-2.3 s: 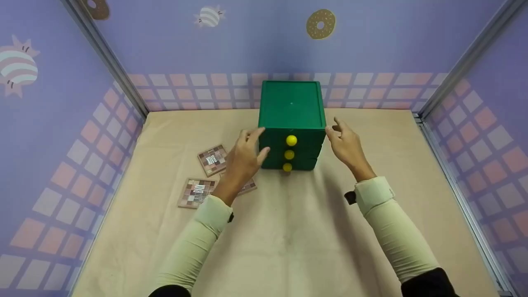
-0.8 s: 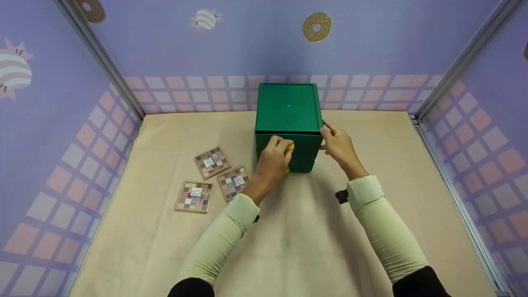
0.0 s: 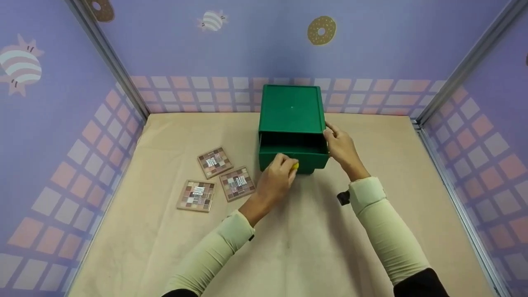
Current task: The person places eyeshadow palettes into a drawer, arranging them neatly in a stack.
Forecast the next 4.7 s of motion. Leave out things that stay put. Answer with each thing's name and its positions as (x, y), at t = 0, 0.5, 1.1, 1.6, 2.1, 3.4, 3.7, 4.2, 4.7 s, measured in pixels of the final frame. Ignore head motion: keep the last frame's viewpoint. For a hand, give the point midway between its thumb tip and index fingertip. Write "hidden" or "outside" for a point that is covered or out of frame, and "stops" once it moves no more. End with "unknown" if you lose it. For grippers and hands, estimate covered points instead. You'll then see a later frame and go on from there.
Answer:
green drawer with yellow knob: (294, 155) (294, 164) (293, 169) stops
square eyeshadow palette: (196, 196) (196, 196) (196, 196) (196, 196) (196, 196) (197, 192) (196, 178) (220, 155) (260, 151)
left hand: (295, 163) (295, 179) (280, 170) (220, 164) (206, 187) (199, 191) (199, 179) (222, 162) (258, 161)

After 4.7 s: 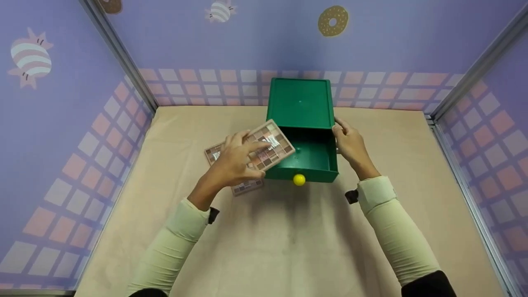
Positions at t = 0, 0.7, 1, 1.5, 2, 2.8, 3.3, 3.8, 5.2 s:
square eyeshadow palette: (267, 146) (292, 150) (289, 151) (287, 157) stops
square eyeshadow palette: (246, 182) (246, 182) (246, 182) (246, 182) (246, 182) (246, 182) (246, 182) (245, 177) (239, 159)
left hand: (264, 156) (282, 156) (284, 152) (282, 145) (251, 151) (245, 176) (246, 180) (244, 181) (237, 162)

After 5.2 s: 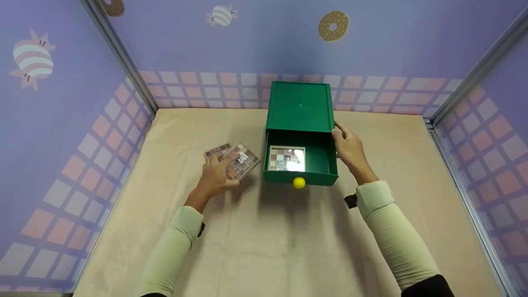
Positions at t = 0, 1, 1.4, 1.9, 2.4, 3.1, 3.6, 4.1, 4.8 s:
square eyeshadow palette: (239, 162) (262, 141) (276, 145) (291, 152) (290, 155) stops
left hand: (237, 164) (257, 147) (270, 150) (283, 155) (287, 155) (246, 140) (229, 151) (225, 158) (222, 158)

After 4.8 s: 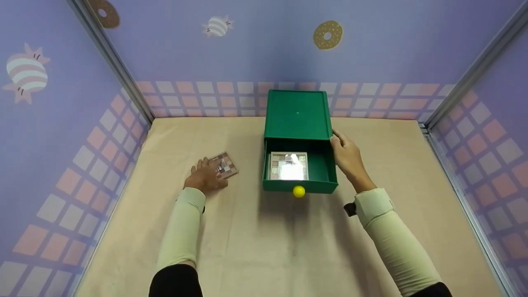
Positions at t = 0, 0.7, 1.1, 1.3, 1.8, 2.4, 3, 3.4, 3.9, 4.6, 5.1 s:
square eyeshadow palette: (220, 167) (222, 169) (224, 171) (226, 171) (228, 161) (250, 148) (286, 154) (289, 161) stops
left hand: (220, 168) (221, 171) (222, 171) (223, 171) (226, 163) (247, 153) (277, 157) (282, 160) (284, 157) (288, 174) (298, 190)

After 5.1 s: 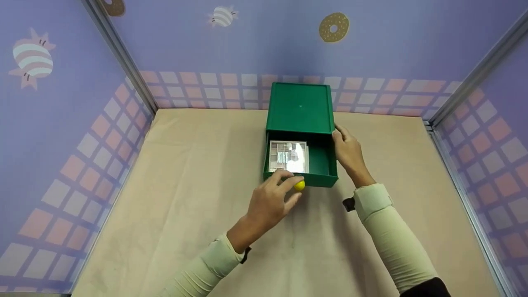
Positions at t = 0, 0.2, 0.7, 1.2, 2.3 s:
green drawer with yellow knob: (301, 174) (301, 174) (301, 174) (300, 169) (300, 144)
left hand: (299, 183) (303, 185) (303, 182) (302, 176) (301, 147)

